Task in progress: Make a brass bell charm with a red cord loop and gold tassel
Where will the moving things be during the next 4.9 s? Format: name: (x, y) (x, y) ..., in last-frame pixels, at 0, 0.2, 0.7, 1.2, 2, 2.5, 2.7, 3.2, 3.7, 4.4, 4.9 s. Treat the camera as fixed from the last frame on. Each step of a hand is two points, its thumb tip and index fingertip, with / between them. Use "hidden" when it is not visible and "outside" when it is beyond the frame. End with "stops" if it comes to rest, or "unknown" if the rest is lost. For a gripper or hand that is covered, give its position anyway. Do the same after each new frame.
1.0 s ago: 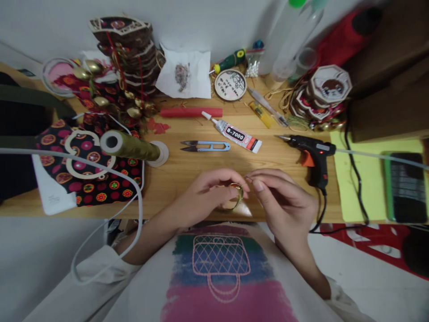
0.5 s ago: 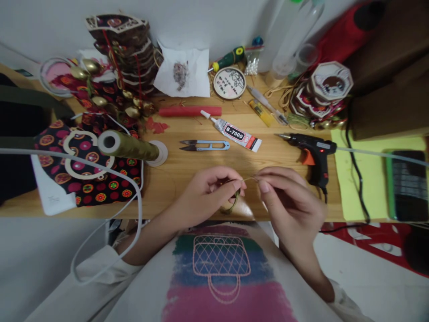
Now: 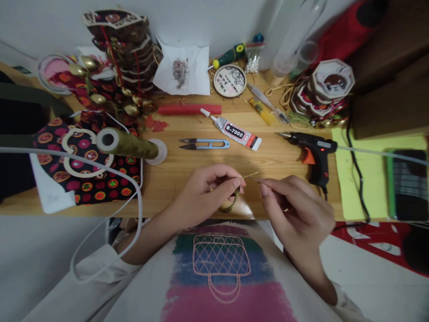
thin metal needle: (257, 182) (257, 182) (251, 181) (251, 178) (252, 177) (251, 177) (251, 177) (248, 177) (243, 177) stops
left hand: (243, 180)/(244, 192) (241, 180)/(244, 191) (241, 181)/(247, 188) (239, 178)/(248, 178) (239, 179)/(250, 179) (240, 179)/(249, 180) (239, 180)/(249, 180) (237, 174)/(244, 174) (235, 172)/(243, 172) (234, 176)/(242, 174) (234, 177)/(241, 170)
right hand: (262, 192)/(259, 186) (261, 191)/(258, 187) (256, 192)/(253, 187) (256, 191)/(254, 184) (256, 187)/(253, 182) (256, 188)/(254, 184) (255, 188)/(254, 186) (255, 185)/(251, 177) (252, 182)/(248, 185) (245, 181)/(248, 198) (249, 179)/(246, 195)

